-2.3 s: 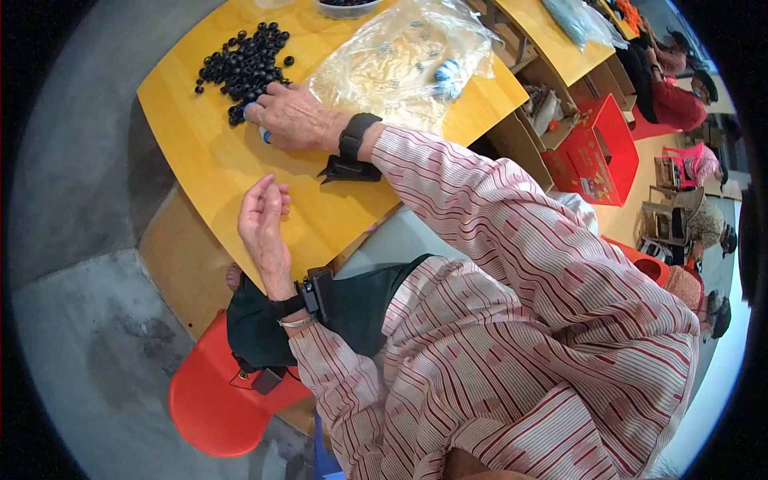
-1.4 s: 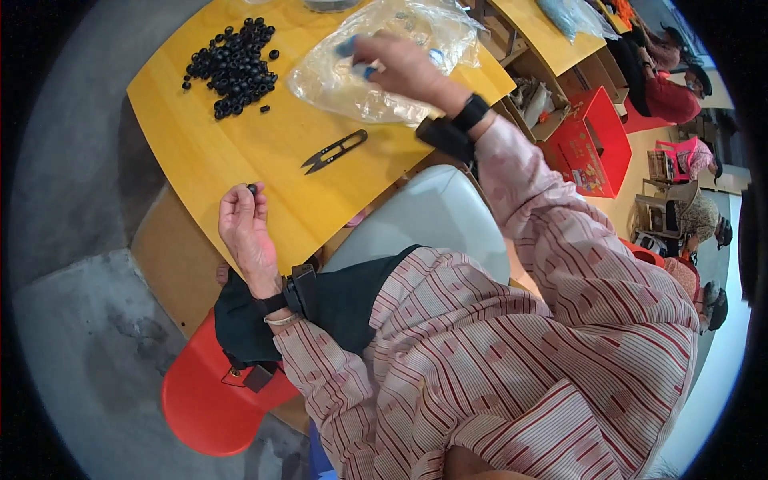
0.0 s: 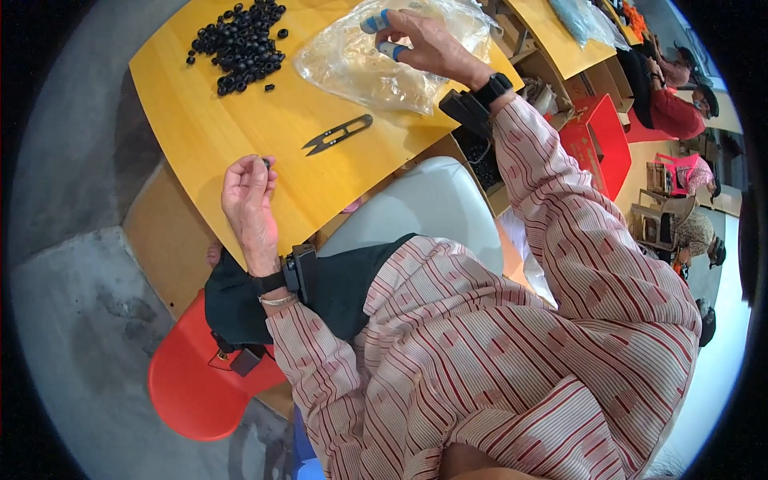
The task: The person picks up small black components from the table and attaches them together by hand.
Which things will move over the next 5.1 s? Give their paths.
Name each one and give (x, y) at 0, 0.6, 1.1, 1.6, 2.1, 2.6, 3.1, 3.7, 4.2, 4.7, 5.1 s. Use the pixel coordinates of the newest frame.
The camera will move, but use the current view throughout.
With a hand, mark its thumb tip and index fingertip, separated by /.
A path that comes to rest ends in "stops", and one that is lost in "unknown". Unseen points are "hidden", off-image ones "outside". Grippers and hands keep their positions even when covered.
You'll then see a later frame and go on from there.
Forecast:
right hand: (392, 47)/(381, 33) (380, 49)/(369, 30) (402, 47)/(399, 36) (424, 39)/(416, 31) (403, 58)/(387, 41) (400, 12)/outside (412, 32)/(411, 26) (396, 29)/(394, 22) (374, 33)/(354, 23) (372, 34)/(353, 21) (388, 34)/(372, 19)

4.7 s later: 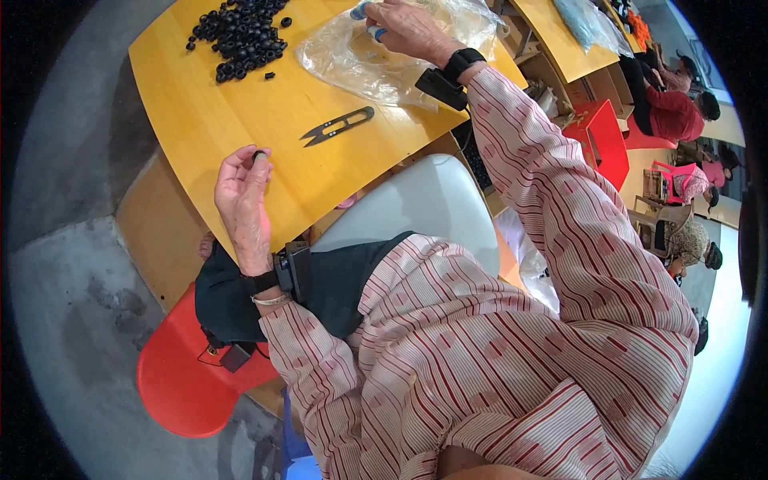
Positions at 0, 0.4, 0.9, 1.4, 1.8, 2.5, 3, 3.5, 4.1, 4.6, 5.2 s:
black round plastic housing: (258, 156) (261, 150) (271, 154) (279, 155) (290, 154) (288, 155) (286, 152) (262, 155) (243, 154) (235, 163) (240, 159)
small black plastic plunger: (269, 76) (269, 76) (269, 76) (269, 76) (269, 76) (269, 76) (269, 76) (269, 76) (253, 126) (254, 140) (255, 158)
left hand: (258, 159)/(252, 148) (267, 155)/(253, 143) (283, 161)/(268, 144) (293, 158)/(281, 145) (300, 160)/(288, 148) (302, 158)/(287, 150) (300, 155)/(289, 142) (271, 154)/(263, 145) (255, 153)/(247, 143) (242, 157)/(233, 148) (246, 159)/(241, 145)
right hand: (379, 27)/(361, 13) (396, 27)/(381, 11) (374, 36)/(353, 18) (310, 131)/(287, 113) (315, 135)/(288, 123) (307, 142)/(277, 128) (307, 108)/(288, 91) (293, 65)/(281, 57) (263, 128)/(243, 109) (273, 159)/(250, 150) (265, 154)/(248, 131)

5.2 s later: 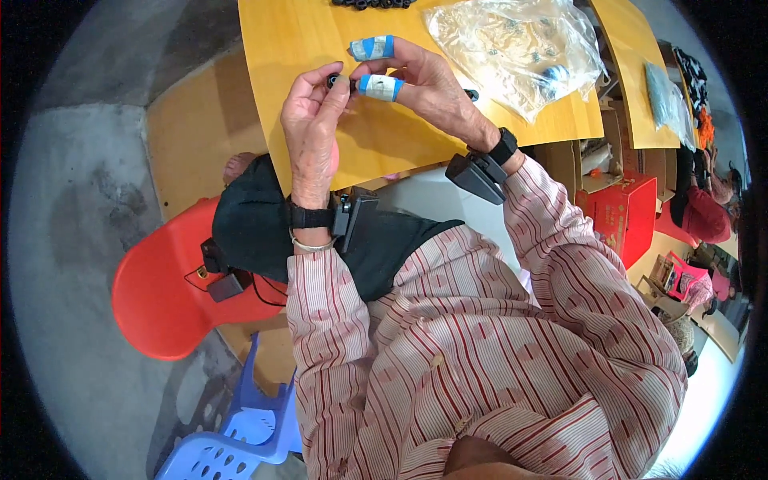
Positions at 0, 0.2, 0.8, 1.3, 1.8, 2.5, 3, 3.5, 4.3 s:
black round plastic housing: (334, 80) (338, 82) (361, 86) (366, 88) (368, 90) (369, 93) (371, 87) (370, 85) (376, 89)
small black plastic plunger: (353, 84) (356, 85) (372, 72) (371, 82) (372, 87) hidden hidden hidden hidden
left hand: (342, 82)/(339, 67) (347, 85)/(343, 68) (367, 92)/(368, 76) (374, 97)/(371, 85) (376, 97)/(375, 86) (375, 101)/(375, 85) (372, 99)/(377, 85) (370, 93)/(380, 93) (376, 96)/(385, 98)
right hand: (367, 85)/(356, 56) (366, 87)/(356, 57) (386, 71)/(378, 38) (383, 79)/(371, 49) (383, 83)/(374, 58) (391, 86)/(375, 64) (397, 92)/(381, 73) (401, 101)/(381, 73) (390, 112)/(380, 82)

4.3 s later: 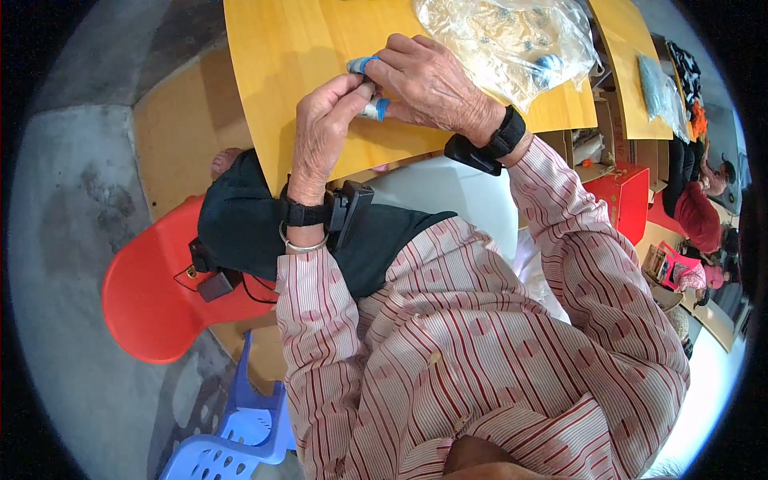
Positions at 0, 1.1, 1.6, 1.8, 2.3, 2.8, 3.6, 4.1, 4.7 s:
black round plastic housing: (366, 79) hidden hidden hidden (377, 90) (383, 93) (384, 104) stops
left hand: (366, 86)/(375, 88) (371, 88)/(377, 91) (373, 91)/(376, 94) (376, 92)/(377, 93) (385, 103)/(385, 93) (387, 105)/(387, 97) (391, 112)/(383, 115) (391, 115)/(383, 114) (411, 142)/(394, 70)
right hand: (380, 102)/(371, 72) (381, 105)/(376, 78) (380, 110)/(378, 80) (380, 109)/(377, 82) (380, 106)/(383, 78) (384, 111)/(383, 81) (398, 119)/(395, 98) (398, 121)/(394, 100) (389, 122)/(380, 89)

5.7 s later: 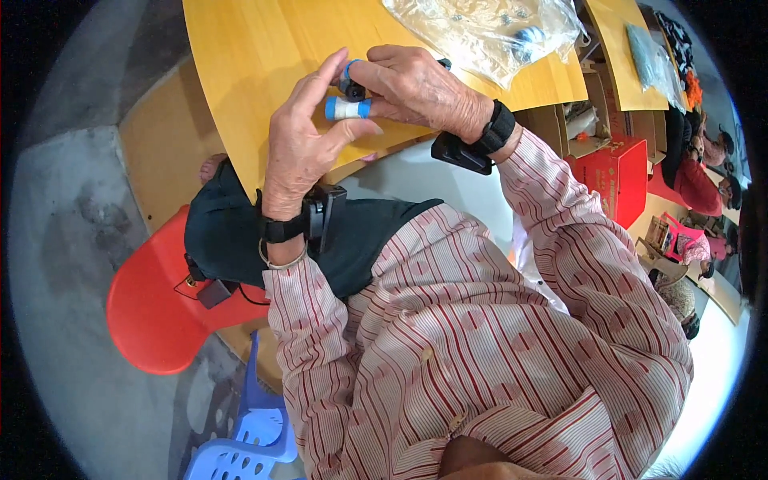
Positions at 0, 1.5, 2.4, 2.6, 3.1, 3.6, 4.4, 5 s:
black round plastic housing: (354, 91) (480, 83) hidden hidden hidden hidden hidden hidden
black round plastic housing: hidden outside outside outside outside outside outside (320, 69)
left hand: (378, 123)/(348, 54) (302, 88)/(296, 65) (291, 94)/(286, 73) (308, 95)/(304, 74) (310, 75)/(309, 60) (316, 63)/(315, 49) (309, 65)/(311, 48) (303, 69)/(305, 45)
right hand: (362, 114)/(361, 81) (468, 98)/(494, 90) (554, 136)/(560, 129) (572, 133)/(576, 132) (525, 4)/outside outside outside (350, 82)/(320, 43)

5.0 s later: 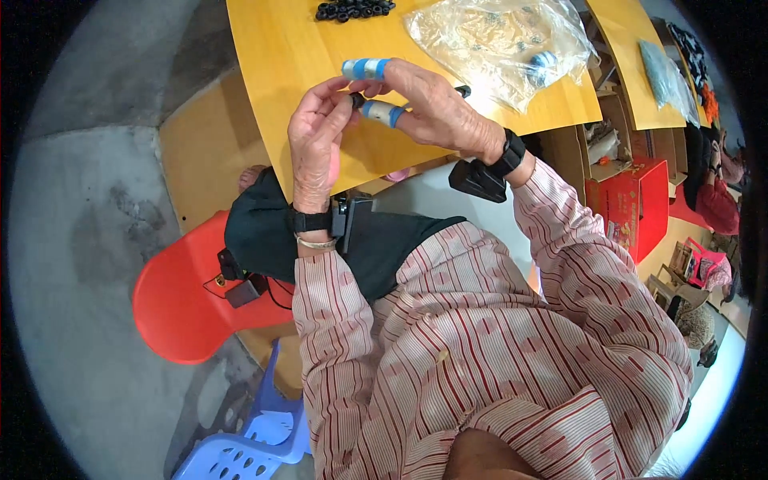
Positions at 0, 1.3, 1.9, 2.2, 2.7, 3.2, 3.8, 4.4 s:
black round plastic housing: (356, 100) (351, 99) (349, 99) (347, 99) (346, 98) (347, 98) (366, 96) (374, 99)
left hand: (344, 99)/(345, 80) (349, 105)/(348, 92) (347, 104)/(345, 92) (345, 104)/(343, 93) (345, 102)/(342, 92) (345, 101)/(344, 91) (364, 105)/(363, 90) (378, 109)/(374, 94)
right hand: (380, 112)/(357, 79) (494, 50)/(488, 32) (540, 51)/(536, 38) (531, 49)/(529, 37) (504, 29)/(501, 17) (497, 32)/(499, 20) (453, 36)/(448, 10) (392, 97)/(383, 83)

